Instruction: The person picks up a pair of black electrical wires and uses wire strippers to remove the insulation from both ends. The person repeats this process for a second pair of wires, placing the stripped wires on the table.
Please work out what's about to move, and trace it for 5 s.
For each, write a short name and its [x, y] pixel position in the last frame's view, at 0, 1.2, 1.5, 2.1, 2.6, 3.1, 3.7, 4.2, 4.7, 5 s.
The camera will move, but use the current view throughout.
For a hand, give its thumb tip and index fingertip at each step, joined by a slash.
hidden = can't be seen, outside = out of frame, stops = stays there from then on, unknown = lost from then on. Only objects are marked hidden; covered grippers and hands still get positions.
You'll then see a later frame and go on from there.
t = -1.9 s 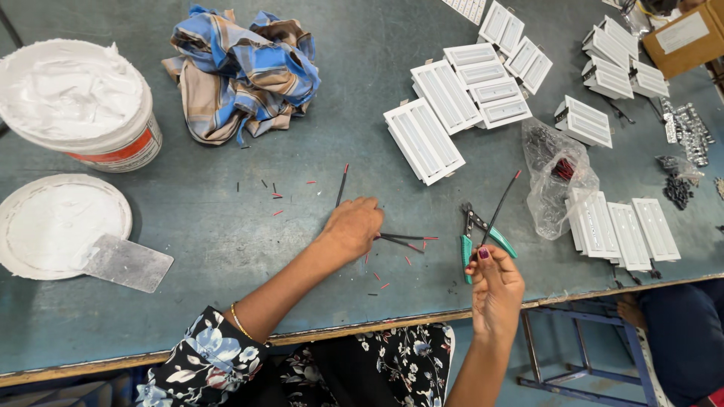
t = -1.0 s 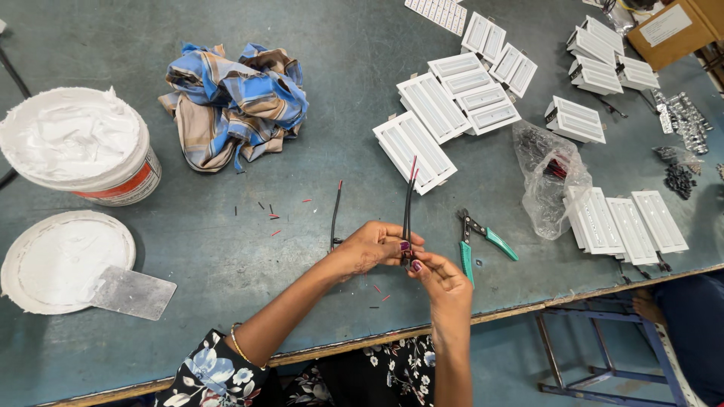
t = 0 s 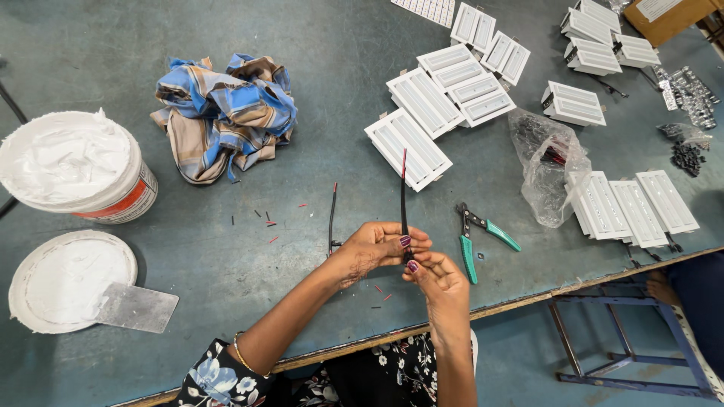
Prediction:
black wire with red tip: [404, 208] [412, 209] [407, 213] [388, 241] [389, 241] [389, 243] [383, 247] [413, 236] stops
black wire with red tip: [403, 207] [410, 210] [405, 214] [386, 240] [385, 240] [384, 241] [379, 244] [348, 256] [357, 274] [356, 275]
left hand: [409, 240]/[424, 237] [412, 242]/[424, 244] [409, 231]/[421, 229] [389, 206]/[402, 203] [384, 200]/[400, 199] [380, 198]/[398, 201] [377, 197]/[390, 207] [376, 212]/[383, 228] [375, 274]/[375, 287] [376, 274]/[375, 289]
right hand: [415, 264]/[414, 256] [411, 263]/[399, 256] [404, 267]/[391, 266] [388, 291]/[376, 291] [390, 290]/[378, 290] [392, 289]/[379, 290] [387, 290]/[371, 291] [411, 272]/[407, 268] [449, 266]/[495, 233] [463, 262]/[499, 226]

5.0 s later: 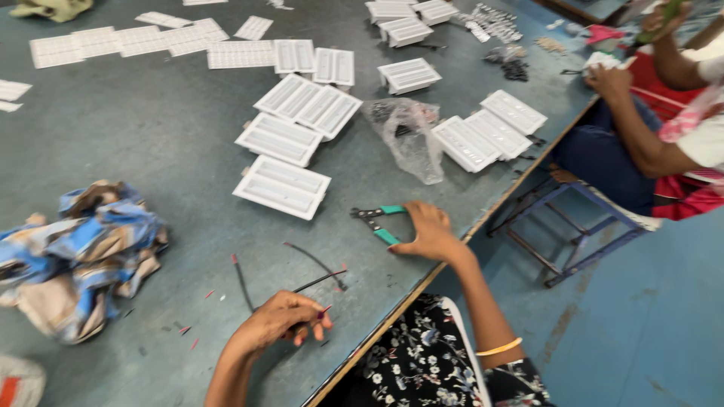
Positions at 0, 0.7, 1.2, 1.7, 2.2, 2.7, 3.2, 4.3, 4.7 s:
black wire with red tip: [301, 324] [290, 314] [293, 321] [297, 333] [293, 344] [294, 346] [293, 348] [290, 346] [291, 335]
green-handled wire strippers: [380, 222] [389, 277] [368, 354] [364, 347] [359, 348] [359, 349] [358, 348] [360, 346] [362, 336]
left hand: [318, 312]/[325, 325] [304, 299]/[315, 313] [312, 301]/[323, 316] [319, 316]/[332, 296] [327, 317]/[338, 293] [333, 316]/[344, 292] [331, 318]/[343, 291] [329, 320]/[342, 291] [325, 308]/[324, 293]
right hand: [393, 252]/[405, 204] [390, 297]/[383, 269] [380, 385]/[359, 360] [370, 375]/[353, 354] [362, 379]/[342, 350] [363, 381]/[339, 359] [368, 386]/[334, 360] [366, 375]/[352, 368] [364, 360]/[359, 353]

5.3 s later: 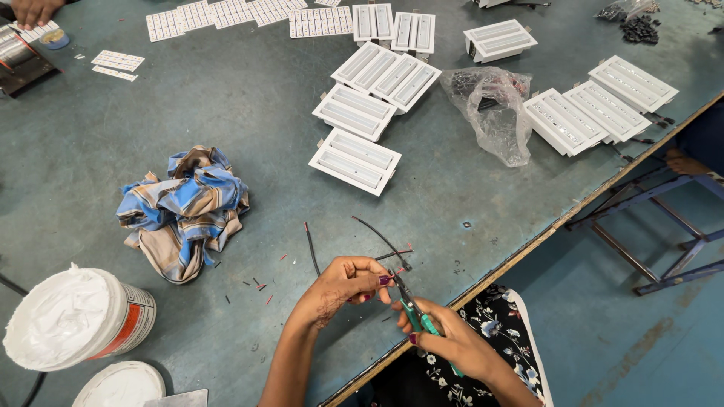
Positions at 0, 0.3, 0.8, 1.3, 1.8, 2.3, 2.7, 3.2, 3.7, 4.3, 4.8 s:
left hand: [384, 280]/[387, 286] [380, 280]/[380, 285] [384, 278]/[386, 281] [387, 279]/[387, 287] [384, 280]/[384, 286] [382, 274]/[385, 278] [384, 275]/[386, 279] [385, 273]/[387, 278] [383, 268]/[385, 269] stops
right hand: [415, 339]/[395, 311] [413, 337]/[403, 325] [410, 327]/[422, 320] [413, 339]/[394, 306] [412, 332]/[407, 324] [413, 335]/[396, 302] [417, 335]/[395, 311] [415, 332]/[413, 326] [416, 332]/[397, 308] [418, 331]/[413, 326] [416, 328]/[418, 327]

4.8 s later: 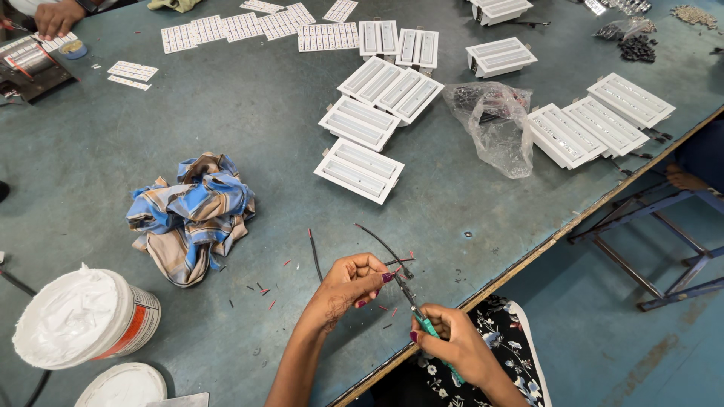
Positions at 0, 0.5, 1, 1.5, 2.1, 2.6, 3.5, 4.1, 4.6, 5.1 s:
black wire with red tip: [358, 293] [359, 293] [371, 293] [377, 293] [387, 277] [372, 273] [374, 294] stops
green-handled wire strippers: [421, 318] [417, 316] [450, 275] [449, 268] [461, 257] [448, 272] [431, 316] stops
left hand: [387, 277]/[386, 279] [386, 277]/[388, 277] [396, 280]/[399, 281] [404, 287]/[402, 289] [406, 278]/[402, 271] [398, 272]/[402, 269] [400, 289]/[398, 293] stops
right hand: [416, 337]/[417, 337] [414, 337]/[398, 319] [431, 291]/[423, 272] [422, 282]/[422, 266] [434, 273]/[436, 257] [432, 286]/[426, 273] [422, 340]/[410, 313] [424, 336]/[424, 327] [425, 337]/[412, 318] [423, 334]/[427, 332]

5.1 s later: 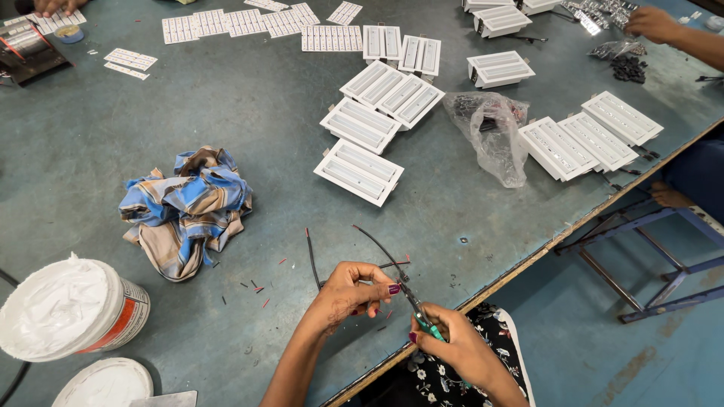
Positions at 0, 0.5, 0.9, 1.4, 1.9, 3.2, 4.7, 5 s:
left hand: [393, 289]/[389, 293] [395, 287]/[394, 286] [396, 289]/[393, 291] [396, 288]/[393, 289] [393, 289]/[392, 291] [394, 281]/[391, 283] stops
right hand: [414, 339]/[417, 336] [414, 331]/[422, 334] [409, 336]/[408, 326] [411, 333]/[415, 332] [405, 335]/[398, 319] [410, 330]/[408, 327] [413, 328]/[417, 329] [414, 326]/[420, 328]

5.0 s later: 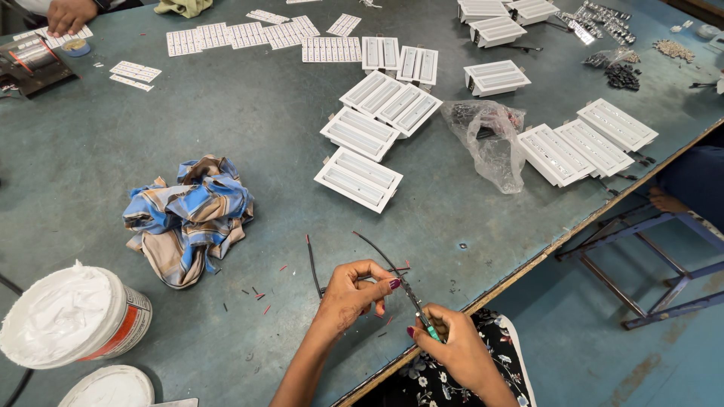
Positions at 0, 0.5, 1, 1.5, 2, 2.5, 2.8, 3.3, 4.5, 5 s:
right hand: [413, 333]/[420, 336] [411, 333]/[417, 336] [407, 330]/[408, 328] [413, 336]/[416, 335] [412, 333]/[406, 322] [409, 330]/[410, 329] [412, 331]/[415, 332] [413, 329]/[417, 333] [408, 333]/[408, 326] [411, 331]/[402, 316]

